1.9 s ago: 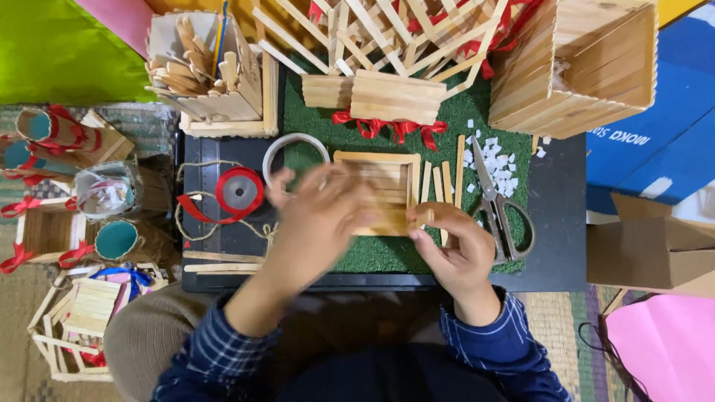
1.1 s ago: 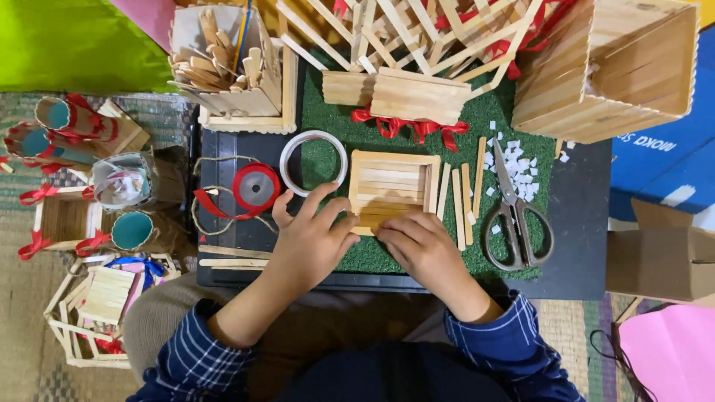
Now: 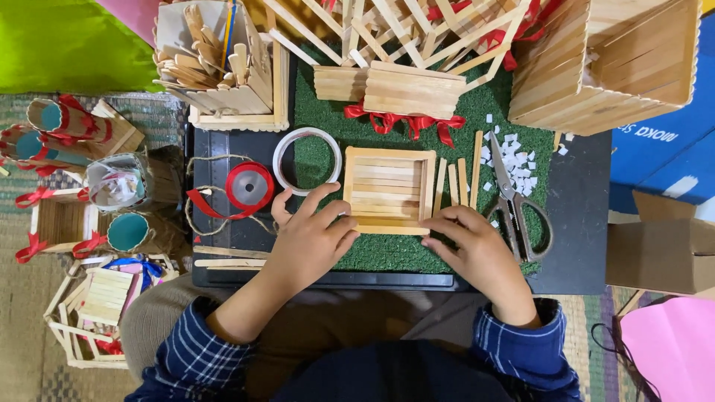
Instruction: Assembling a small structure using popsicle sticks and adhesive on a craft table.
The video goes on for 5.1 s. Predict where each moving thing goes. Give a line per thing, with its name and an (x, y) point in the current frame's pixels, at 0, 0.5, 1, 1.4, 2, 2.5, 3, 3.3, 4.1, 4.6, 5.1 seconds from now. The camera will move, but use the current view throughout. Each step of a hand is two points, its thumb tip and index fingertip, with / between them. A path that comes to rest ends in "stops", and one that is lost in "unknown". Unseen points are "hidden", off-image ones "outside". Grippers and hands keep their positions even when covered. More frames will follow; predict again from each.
wooden popsicle stick: (455, 195) (455, 195) (455, 195) (455, 195) (455, 195) (455, 195) (462, 200) (479, 185) (356, 166) (344, 180) (359, 194)
left hand: (356, 229)/(352, 224) (353, 228)/(354, 225) (354, 228)/(354, 226) (353, 228)/(354, 225) (353, 229)/(352, 225) (350, 220)/(352, 195) (344, 215)/(351, 177) (325, 188)/(349, 145) (360, 160)/(390, 124) (335, 162)/(372, 154) (355, 193)/(401, 198)
right hand: (430, 238)/(424, 225) (429, 237)/(424, 228) (435, 233)/(425, 227) (431, 238)/(424, 231) (421, 230)/(423, 219) (419, 227)/(425, 224) (455, 204)/(467, 190) (486, 191)/(489, 187) (404, 177)/(398, 169) (405, 185)/(401, 181) (391, 202)/(393, 197)

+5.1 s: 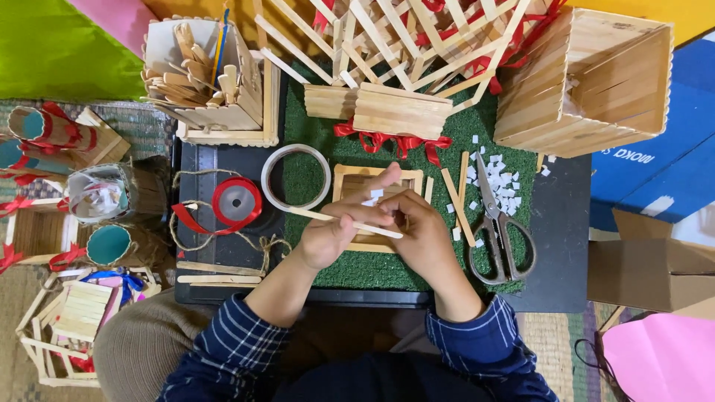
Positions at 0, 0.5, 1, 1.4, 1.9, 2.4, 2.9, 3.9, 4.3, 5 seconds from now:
wooden popsicle stick: (345, 222) (339, 200) (349, 203) (356, 214) (361, 223) (352, 213) (348, 219) (380, 249) (373, 244) (380, 237)
small white adhesive tape square: hidden (409, 187) (409, 196) (404, 198) (408, 199) (400, 206) (395, 234) (426, 240) (422, 240) (367, 236)
left hand: (343, 214)/(387, 219) (333, 194)/(371, 157) (368, 195)/(393, 186) (377, 201)/(400, 194) (384, 211)/(405, 202) (363, 203)/(395, 187) (343, 203)/(379, 179) (385, 246)/(427, 227) (379, 239)/(419, 220) (376, 260)/(403, 267)
right hand: (379, 219)/(380, 214) (405, 200)/(405, 188) (413, 203)/(409, 200) (414, 202)/(409, 205) (414, 200)/(410, 205) (406, 205)/(415, 193) (405, 198)/(400, 189) (405, 205)/(405, 208) (405, 205)/(406, 209) (394, 240)/(406, 206)

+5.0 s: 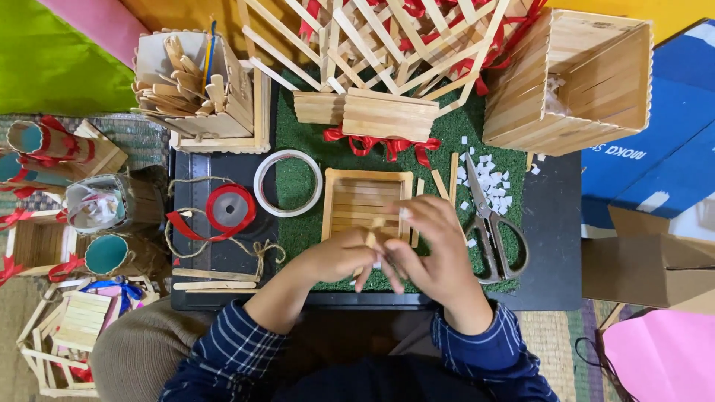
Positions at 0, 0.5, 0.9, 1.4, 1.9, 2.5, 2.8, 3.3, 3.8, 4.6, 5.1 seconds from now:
wooden popsicle stick: (373, 237) (375, 225) (348, 225) (354, 233) (355, 232) (357, 235) (355, 235) (347, 223) (347, 228) (348, 232) (350, 241)
small white adhesive tape square: (359, 236) (328, 234) (302, 243) (310, 252) (311, 253) (315, 258) (311, 255) (299, 235) (298, 230) (307, 256) (319, 270)
small white adhesive tape square: hidden hidden (401, 208) (400, 216) (402, 213) (399, 210) (398, 214) (396, 210) (397, 227) (389, 208) (383, 210)
left hand: (372, 260)/(399, 267) (378, 237)/(397, 207) (370, 208)/(377, 211) (381, 217)/(386, 221) (376, 214)/(383, 219) (383, 223)/(387, 223) (382, 225)/(387, 225) (372, 211)/(376, 225) (374, 224)/(377, 238) (378, 209)/(377, 223) (376, 210)/(373, 223)
right hand: (387, 240)/(397, 206) (432, 210)/(467, 175) (408, 211)/(404, 210) (407, 218)/(408, 222) (410, 217)/(410, 219) (408, 211)/(410, 214) (402, 210)/(426, 191) (409, 209)/(407, 194) (406, 221)/(400, 218) (397, 206)/(395, 195) (390, 216)/(388, 206)

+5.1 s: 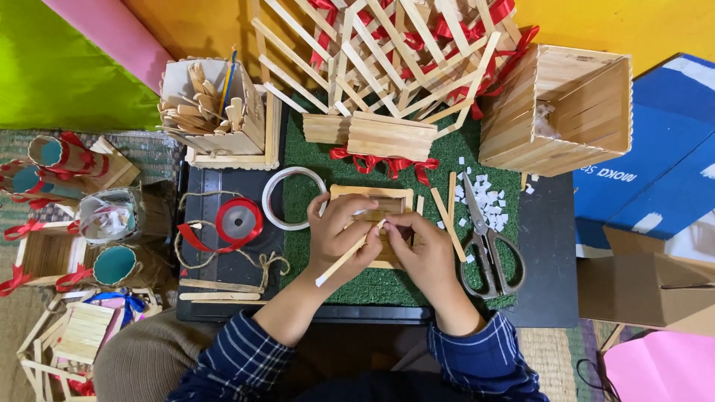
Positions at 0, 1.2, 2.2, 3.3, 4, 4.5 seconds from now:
wooden popsicle stick: (351, 252) (353, 255) (349, 251) (343, 247) (332, 241) (360, 268)
small white adhesive tape square: (321, 280) (328, 281) (318, 275) (308, 266) (287, 237) (343, 234)
left hand: (375, 223)/(372, 235) (376, 222)/(369, 236) (376, 222)/(370, 238) (375, 223)/(368, 239) (373, 241)/(355, 255) (380, 300)/(367, 305)
right hand: (389, 229)/(387, 220) (385, 228)/(382, 226) (391, 227)/(387, 223) (391, 227)/(386, 225) (484, 196)/(485, 202) (442, 219)/(425, 214)

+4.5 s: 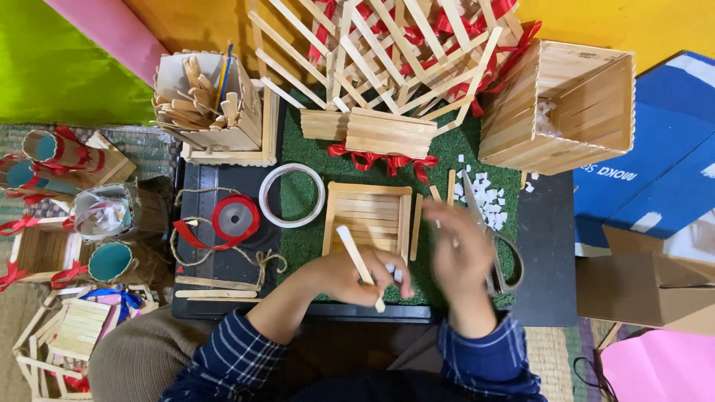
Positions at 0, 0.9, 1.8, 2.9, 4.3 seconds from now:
wooden popsicle stick: (360, 267) (344, 249) (349, 255) stops
small white adhesive tape square: (343, 232) (387, 227) (376, 226) (375, 221) hidden
left hand: (380, 299)/(366, 304) (373, 233)/(380, 240) (373, 223)/(371, 234) (369, 220)/(371, 231) (373, 227)/(371, 240)
right hand: (444, 217)/(426, 212) (393, 229)/(391, 219) (387, 225)/(380, 218) (388, 225)/(381, 217) (383, 229)/(382, 220)

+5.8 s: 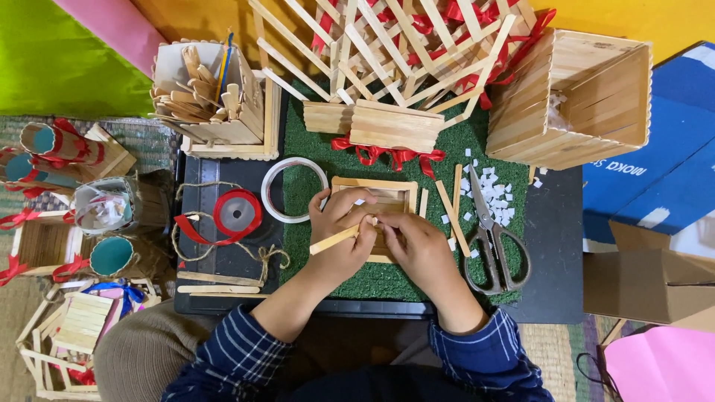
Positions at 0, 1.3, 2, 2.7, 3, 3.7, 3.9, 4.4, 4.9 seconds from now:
wooden popsicle stick: (343, 236) (349, 240) (348, 226) (362, 228) (377, 232) (421, 223) (411, 222) stops
left hand: (368, 217)/(372, 228) (376, 221)/(369, 236) (381, 219)/(374, 226) (402, 240)/(386, 230) (404, 248)/(397, 246) (402, 266)/(390, 240) (396, 261)/(384, 248) stops
right hand: (386, 225)/(381, 221) (390, 226)/(388, 222) (494, 197)/(497, 190) (397, 240)/(389, 237) (410, 229)/(398, 221) (425, 215)/(434, 190) (416, 216)/(420, 199) (414, 213)/(418, 204) (414, 214)/(419, 204)

